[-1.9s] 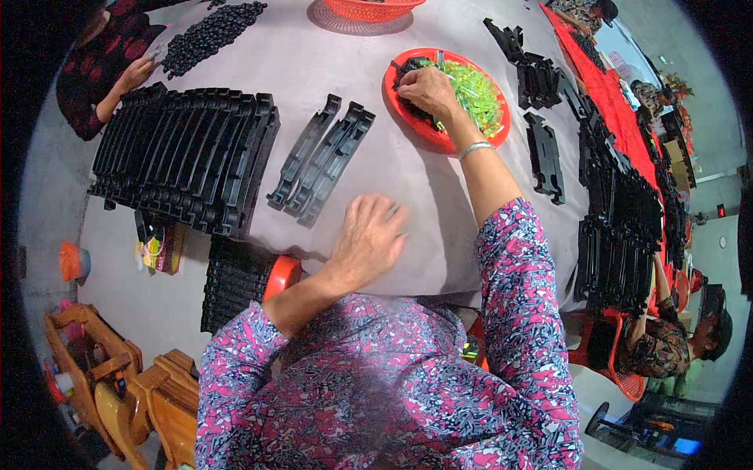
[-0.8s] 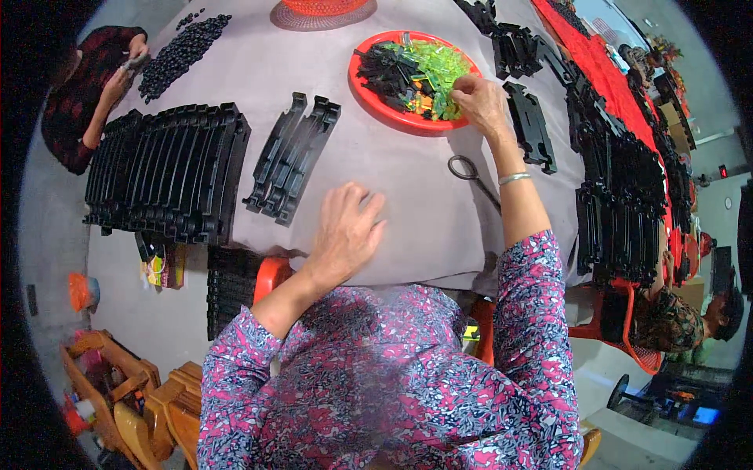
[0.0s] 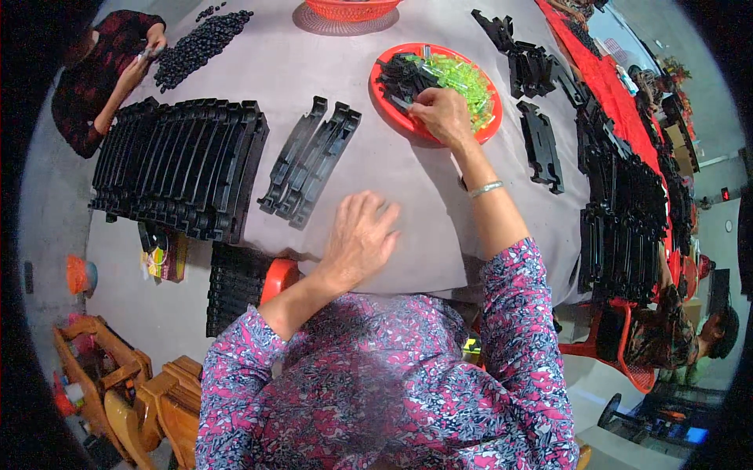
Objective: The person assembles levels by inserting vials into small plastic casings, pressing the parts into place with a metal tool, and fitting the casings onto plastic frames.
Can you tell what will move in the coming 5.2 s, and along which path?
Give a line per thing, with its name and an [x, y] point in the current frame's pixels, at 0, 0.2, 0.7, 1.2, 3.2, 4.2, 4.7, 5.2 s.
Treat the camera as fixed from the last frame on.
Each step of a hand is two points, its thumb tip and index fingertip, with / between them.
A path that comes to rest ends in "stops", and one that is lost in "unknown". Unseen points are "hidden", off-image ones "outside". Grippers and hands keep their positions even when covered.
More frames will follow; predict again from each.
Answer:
long black plastic frame: [534, 146] [534, 146] [534, 141] [532, 142] [406, 232] [421, 238] [416, 240] [415, 240]
left hand: [393, 235]/[397, 208] [393, 236]/[397, 208] [392, 235]/[395, 209] [392, 236]/[395, 210] [420, 381]/[433, 364] [400, 248]/[406, 228] stops
right hand: [413, 108]/[420, 104] [467, 106]/[472, 106] [528, 151]/[540, 147] [526, 154]/[537, 149] [443, 239]/[441, 225] [464, 250]/[461, 228] [472, 147]/[473, 138] [436, 119]/[442, 108]

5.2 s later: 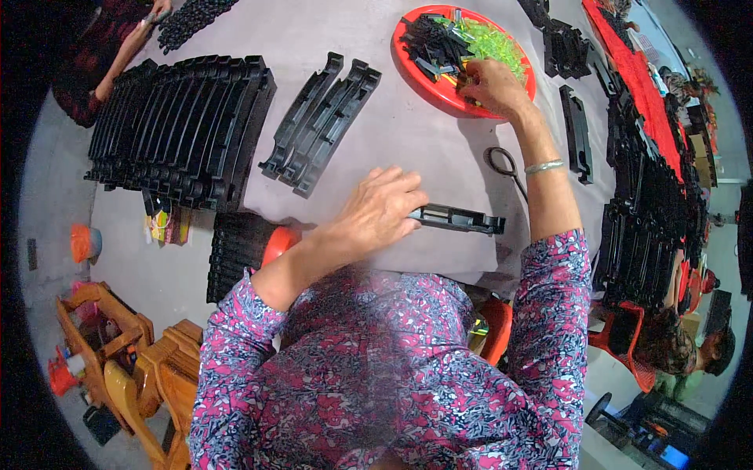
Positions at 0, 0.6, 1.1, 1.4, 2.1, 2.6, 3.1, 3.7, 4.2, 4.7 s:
long black plastic frame: [432, 216] [434, 214] [427, 212] [426, 211] [428, 214] [425, 211] stops
small green level vial: hidden [469, 116] [434, 210] stops
left hand: [411, 223]/[419, 203] [413, 220]/[419, 201] [415, 220]/[418, 199] [419, 219]/[419, 199] [426, 209]/[431, 197] [420, 207]/[429, 193] [403, 223]/[419, 196] stops
right hand: [462, 87]/[470, 76] [478, 113]/[489, 118] [446, 218]/[457, 217] [443, 216]/[453, 214] [443, 207]/[450, 204] [433, 228]/[435, 218] [462, 221]/[466, 210] [431, 230]/[435, 217] [420, 226]/[424, 219] [448, 191]/[449, 185]

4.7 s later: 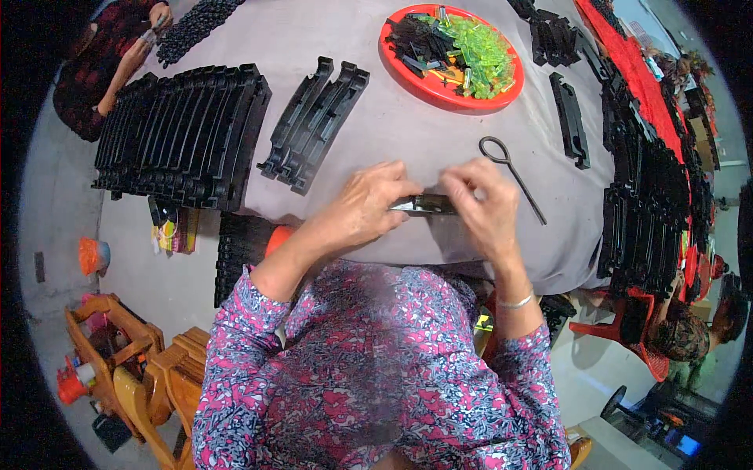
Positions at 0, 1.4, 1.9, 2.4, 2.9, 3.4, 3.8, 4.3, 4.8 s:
long black plastic frame: [419, 204] [435, 215] [442, 218] [450, 218] [439, 211] [428, 216] stops
small green level vial: [431, 202] [445, 211] [444, 210] [443, 208] [443, 207] [438, 211] hidden hidden hidden
small black plastic casing: hidden [468, 143] [453, 201] [459, 214] [451, 216] [445, 218] [441, 213] stops
left hand: [398, 215]/[414, 191] [434, 205]/[430, 159] [437, 208]/[440, 195] [444, 227]/[449, 214] [426, 225]/[433, 178] [421, 227]/[424, 202] stops
right hand: [443, 181]/[444, 175] [478, 120]/[474, 121] [461, 199]/[460, 192] [464, 217]/[469, 216] [505, 209]/[506, 209] [461, 215]/[465, 216] [459, 212]/[464, 213] [464, 210]/[471, 206] [462, 209]/[471, 198]

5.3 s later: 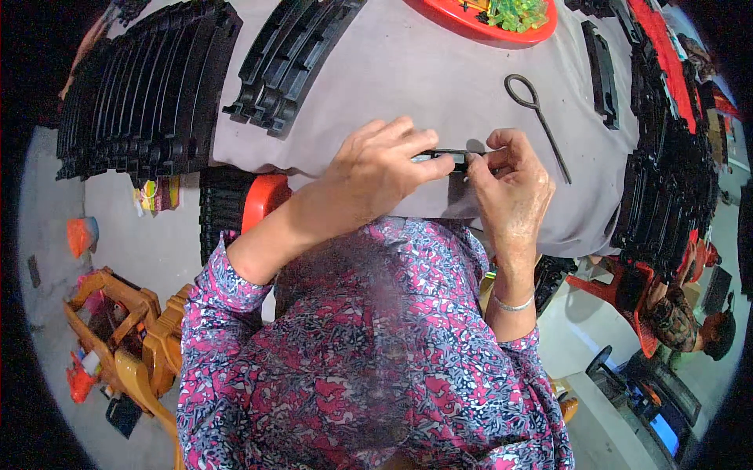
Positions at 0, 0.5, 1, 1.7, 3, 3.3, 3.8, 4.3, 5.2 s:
long black plastic frame: [440, 159] [452, 164] [448, 162] [448, 155] stops
metal rod tool with loop handle: [540, 117] [540, 117] [540, 117] [540, 117] [540, 117] [540, 116] [521, 111] [579, 144] [545, 153]
small black plastic casing: [456, 157] [464, 160] hidden hidden [456, 156] [460, 156] [468, 158] [475, 156] hidden
left hand: [416, 179]/[441, 162] [412, 177]/[440, 162] [415, 178]/[440, 163] [415, 171]/[431, 157] [419, 171]/[429, 158] [422, 177]/[439, 160] [438, 174]/[457, 161] stops
right hand: [480, 159]/[490, 145] [487, 165]/[491, 152] [452, 186]/[455, 164] [454, 178]/[452, 166] [496, 164]/[488, 149] [541, 113]/[547, 107] [514, 88]/[525, 92] [586, 97]/[572, 94] [603, 116]/[573, 148]

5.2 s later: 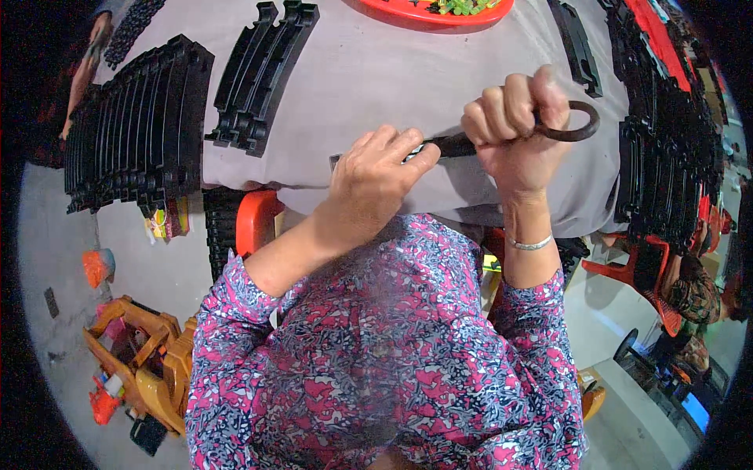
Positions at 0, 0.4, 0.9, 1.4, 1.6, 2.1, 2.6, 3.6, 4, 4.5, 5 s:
long black plastic frame: [421, 149] [422, 149] [418, 151] [419, 150] [420, 150] [420, 151] [420, 150] [422, 150] [426, 147] [410, 122] [409, 139]
metal rod tool with loop handle: [506, 127] [500, 128] [498, 125] [503, 127] [504, 128] [509, 124] [509, 125] [507, 124] [530, 123] [439, 192] [530, 159]
small black plastic casing: hidden hidden hidden hidden hidden hidden hidden hidden [451, 153] [409, 125] [412, 136]
left hand: [414, 170]/[429, 151] [413, 172]/[428, 153] [412, 170]/[428, 150] [411, 170]/[432, 149] [412, 169]/[431, 150] [409, 168]/[426, 151] [410, 167]/[426, 151] [408, 167]/[427, 148] [411, 157]/[423, 146] [394, 115]/[409, 100] [406, 163]/[403, 114]
right hand: [558, 74]/[534, 116] [538, 94]/[498, 134] [534, 71]/[498, 129] [547, 77]/[506, 132] [551, 81]/[510, 131] [561, 81]/[521, 126] [560, 82]/[520, 127] [572, 88]/[524, 124] [517, 98]/[514, 123] [415, 187]/[403, 173] [540, 121]/[509, 163]

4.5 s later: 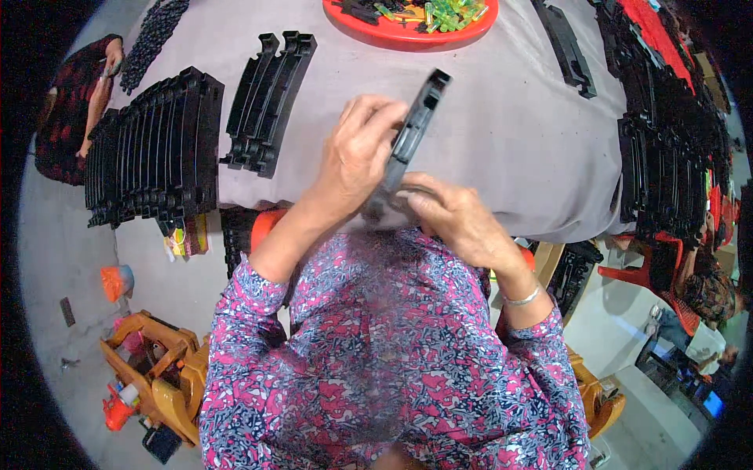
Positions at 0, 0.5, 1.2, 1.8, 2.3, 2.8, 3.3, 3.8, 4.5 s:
long black plastic frame: [407, 141] [408, 157] [416, 167] [416, 168] [416, 168] [416, 170] [415, 169] [403, 172] [317, 105]
metal rod tool with loop handle: [438, 206] [520, 166] [513, 138] [497, 140] [496, 142] [494, 143] [491, 141] [536, 121] [517, 121]
small black plastic casing: [406, 143] [409, 154] [414, 169] hidden hidden hidden hidden [404, 172] hidden
left hand: [392, 136]/[405, 120] [406, 180]/[401, 134] [404, 178]/[410, 156] [401, 190]/[415, 176] [399, 188]/[415, 174] [397, 191]/[416, 175] [399, 188]/[414, 173] [391, 186]/[393, 150] [313, 125]/[311, 92]
right hand: [414, 202]/[404, 190] [527, 128]/[501, 172] [581, 104]/[539, 138] [560, 101]/[523, 136] [559, 101]/[522, 140] [542, 93]/[516, 143] [535, 94]/[512, 135] [564, 80]/[548, 84] [514, 95]/[525, 87]

